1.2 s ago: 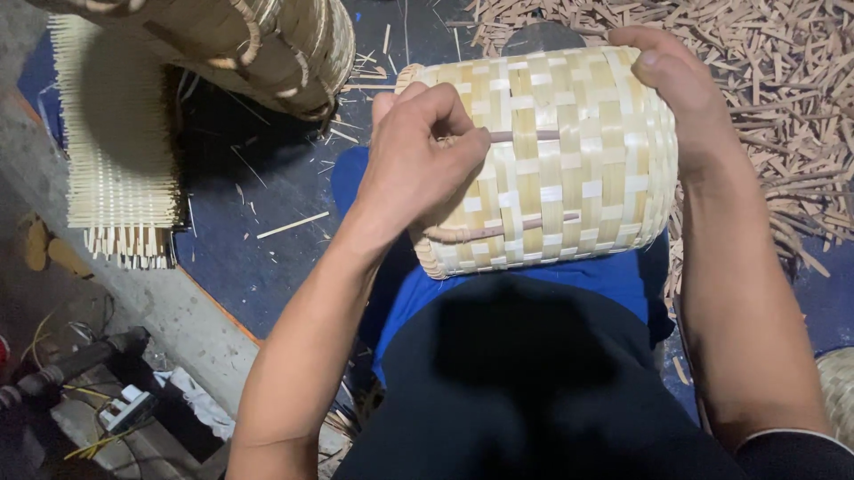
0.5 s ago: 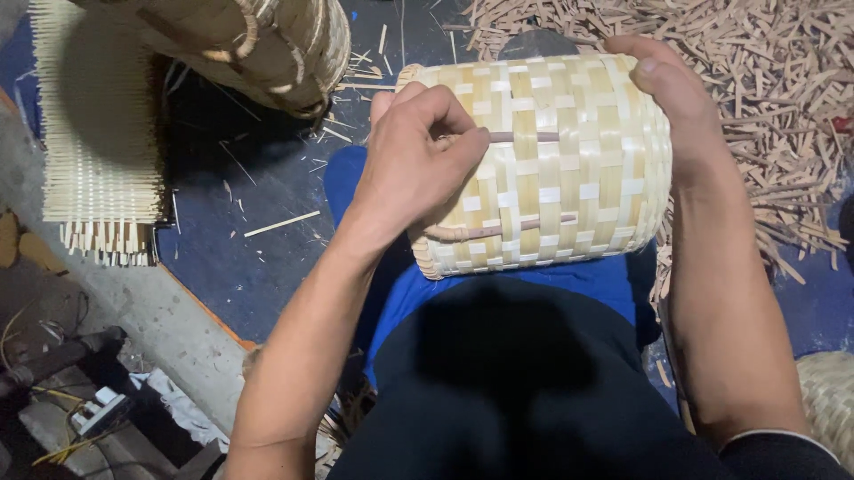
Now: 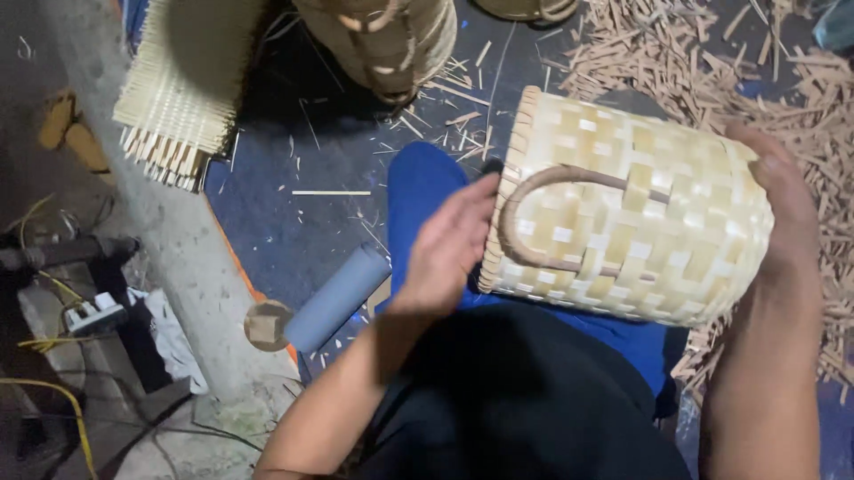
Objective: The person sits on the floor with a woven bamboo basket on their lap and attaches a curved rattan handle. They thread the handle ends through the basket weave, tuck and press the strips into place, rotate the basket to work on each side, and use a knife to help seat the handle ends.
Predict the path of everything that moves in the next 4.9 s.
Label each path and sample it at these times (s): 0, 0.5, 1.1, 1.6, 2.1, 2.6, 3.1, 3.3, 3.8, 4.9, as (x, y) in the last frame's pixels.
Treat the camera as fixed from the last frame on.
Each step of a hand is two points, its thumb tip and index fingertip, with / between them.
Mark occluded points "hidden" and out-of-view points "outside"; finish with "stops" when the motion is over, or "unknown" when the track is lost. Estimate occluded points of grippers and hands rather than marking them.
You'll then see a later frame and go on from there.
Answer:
woven bamboo basket with rattan handles: (624, 208) (616, 195) (489, 263) (501, 260) (505, 254) (514, 257) (515, 260) (514, 262) (513, 262) (533, 262)
left hand: (473, 205)/(496, 180) (501, 215)/(488, 165) (478, 177)/(483, 75) (525, 250)/(495, 97) (519, 217)/(507, 88) (493, 195)/(532, 92) (505, 246)/(539, 112) (504, 251)/(540, 114) (451, 232)/(451, 111) (491, 232)/(521, 136)
right hand: (764, 164)/(729, 132) (765, 149)/(729, 118) (552, 130)/(535, 110) (533, 128)/(531, 110) (570, 128)/(558, 115) (642, 121)/(611, 103) (580, 165)/(572, 137) (578, 168)/(575, 144) (589, 233)/(590, 117) (595, 149)/(600, 142)

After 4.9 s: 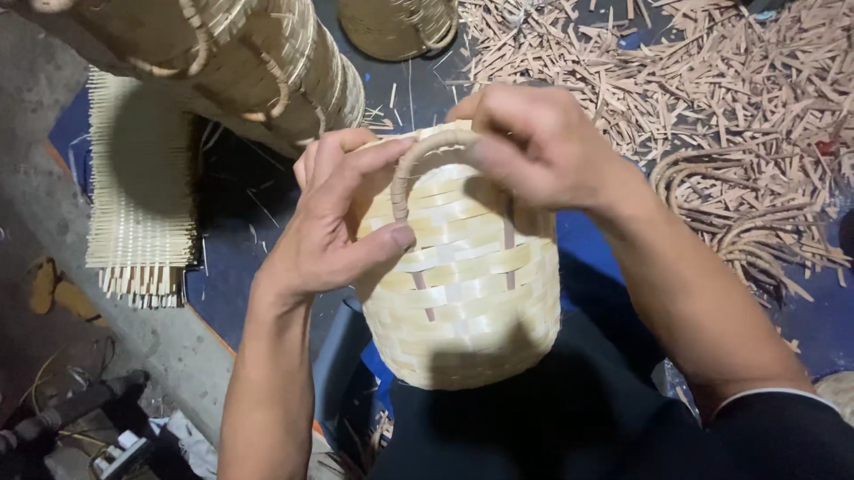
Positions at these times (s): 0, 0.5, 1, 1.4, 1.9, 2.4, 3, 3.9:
woven bamboo basket with rattan handles: (456, 260) (444, 264) (438, 257) (438, 248) (424, 236) (432, 249) (503, 211) (441, 244)
left hand: (411, 244)/(406, 151) (385, 258)/(390, 166) (384, 256)/(385, 167) (381, 252)/(355, 158) (341, 237)/(296, 152) (364, 262)/(328, 185) (401, 411)/(381, 312) (358, 274)/(337, 221)
right hand: (475, 144)/(479, 136) (520, 205)/(479, 113) (518, 195)/(484, 104) (499, 182)/(481, 93) (521, 188)/(491, 160) (526, 206)/(499, 154) (602, 173)/(568, 161) (579, 227)/(564, 192)

